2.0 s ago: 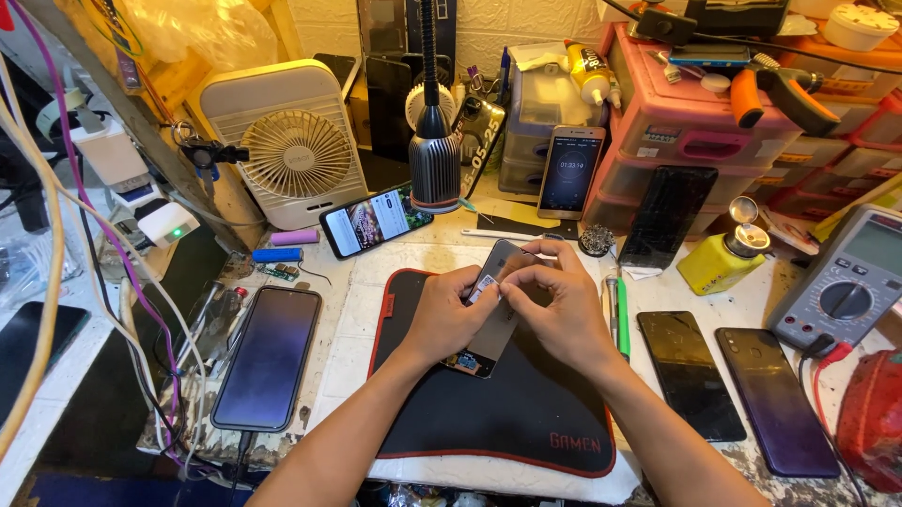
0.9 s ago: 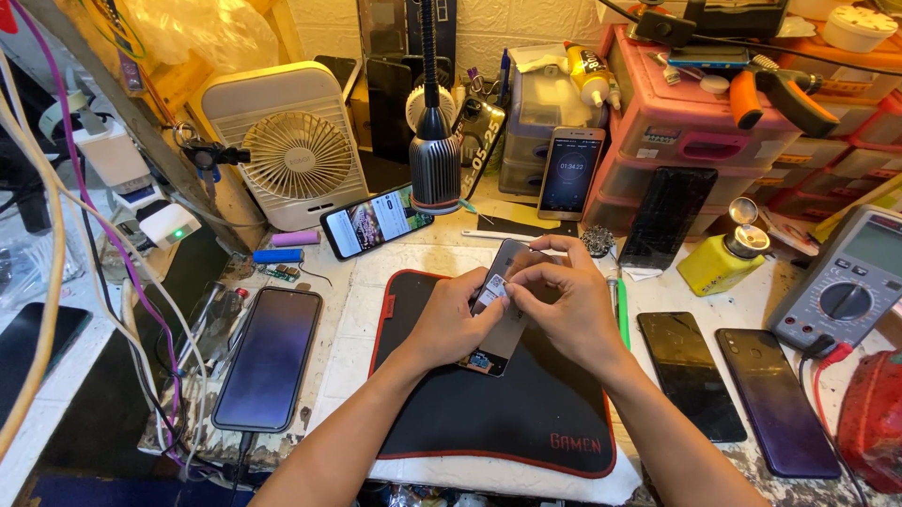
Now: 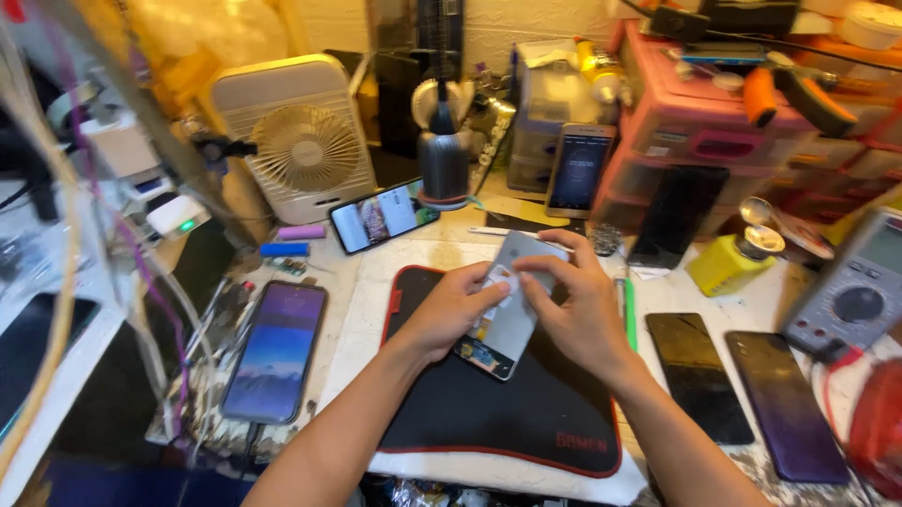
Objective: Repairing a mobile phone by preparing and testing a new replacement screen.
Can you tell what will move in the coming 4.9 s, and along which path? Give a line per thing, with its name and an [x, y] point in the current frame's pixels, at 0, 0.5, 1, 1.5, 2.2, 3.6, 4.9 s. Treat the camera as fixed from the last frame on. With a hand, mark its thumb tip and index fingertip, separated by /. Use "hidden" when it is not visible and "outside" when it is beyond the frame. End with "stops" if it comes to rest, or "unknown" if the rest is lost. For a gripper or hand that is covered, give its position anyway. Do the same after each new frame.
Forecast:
silver-backed replacement phone screen: [510, 306] [503, 319] [503, 323] [503, 324] [508, 320] [521, 300] [514, 297]
left hand: [513, 287]/[524, 275] [509, 293]/[511, 308] [508, 296]/[515, 304] [511, 299]/[519, 308] [510, 296]/[521, 296] [520, 293]/[530, 271] [509, 277]/[507, 301]
right hand: [527, 277]/[518, 263] [516, 286]/[517, 283] [519, 284]/[522, 284] [519, 291]/[520, 291] [531, 276]/[527, 262] [546, 265]/[546, 232] [530, 267]/[552, 239]

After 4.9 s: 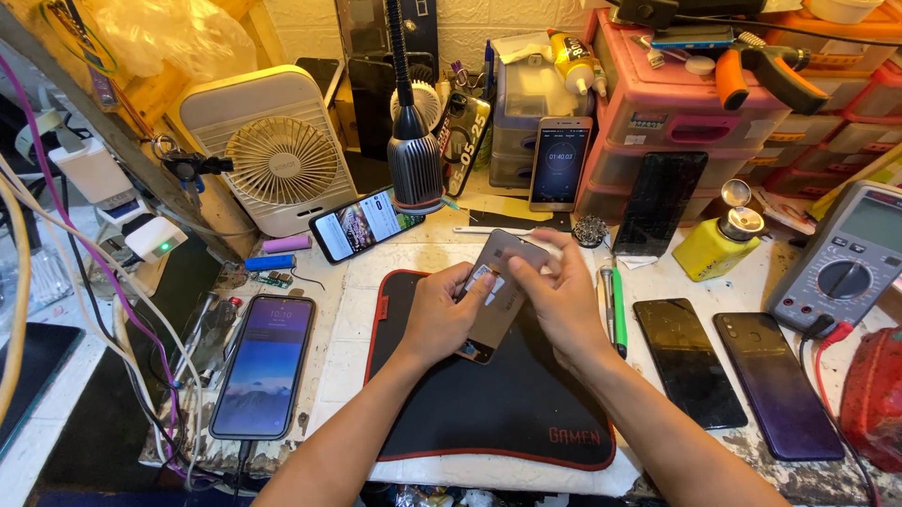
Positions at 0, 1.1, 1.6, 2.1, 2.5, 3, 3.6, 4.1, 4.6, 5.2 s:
silver-backed replacement phone screen: [495, 296] [495, 286] [495, 284] [494, 283] [493, 302] [499, 312] [505, 309] [497, 315] [498, 310] [499, 308]
left hand: [489, 276]/[489, 301] [486, 278]/[483, 292] [488, 281]/[483, 288] [488, 282]/[482, 288] [492, 270]/[502, 285] [491, 262]/[514, 291] [499, 279]/[516, 279] [491, 282]/[509, 283] [492, 283]/[509, 283] [493, 281]/[513, 277]
right hand: [508, 265]/[529, 235] [505, 267]/[508, 274] [504, 264]/[508, 277] [499, 261]/[504, 273] [524, 252]/[528, 233] [536, 259]/[520, 234] [541, 256]/[526, 233] [526, 272]/[514, 241] [523, 266]/[503, 255] [510, 280]/[491, 265]

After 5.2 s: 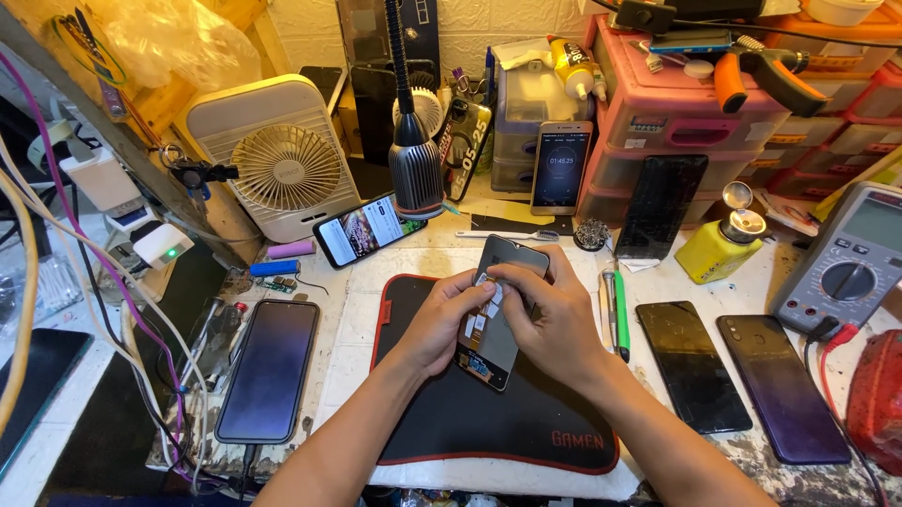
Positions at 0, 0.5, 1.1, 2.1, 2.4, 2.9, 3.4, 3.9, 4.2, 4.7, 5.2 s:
left hand: [494, 286]/[513, 282] [492, 285]/[509, 286] [487, 282]/[503, 295] [500, 287]/[499, 309] [499, 290]/[497, 313] [496, 289]/[493, 313] [493, 290]/[488, 318] [494, 288]/[488, 318] [495, 288]/[512, 296] [489, 289]/[510, 294] [483, 293]/[502, 298]

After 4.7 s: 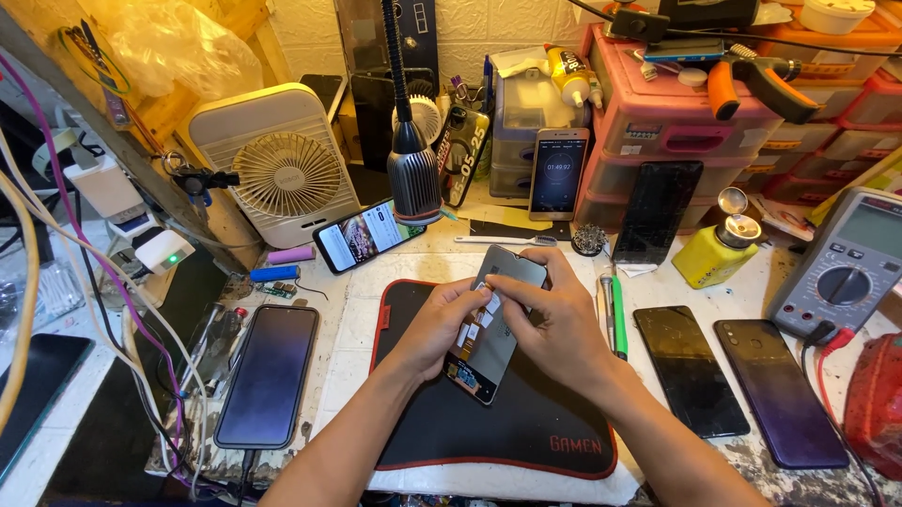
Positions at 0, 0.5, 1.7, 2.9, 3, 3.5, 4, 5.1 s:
silver-backed replacement phone screen: [493, 324] [488, 325] [487, 328] [489, 322] [491, 323] [490, 317] [507, 313] [506, 289]
left hand: [486, 293]/[508, 297] [481, 296]/[500, 302] [491, 291]/[503, 309] [488, 289]/[505, 302] [488, 289]/[508, 297] [487, 284]/[507, 298] [503, 324]/[511, 286] [497, 309]/[490, 266]
right hand: [508, 293]/[492, 277] [500, 297]/[486, 281] [502, 296]/[485, 279] [503, 291]/[487, 273] [506, 288]/[488, 269] [506, 285]/[496, 258] [526, 270]/[530, 235] [515, 273]/[512, 268]

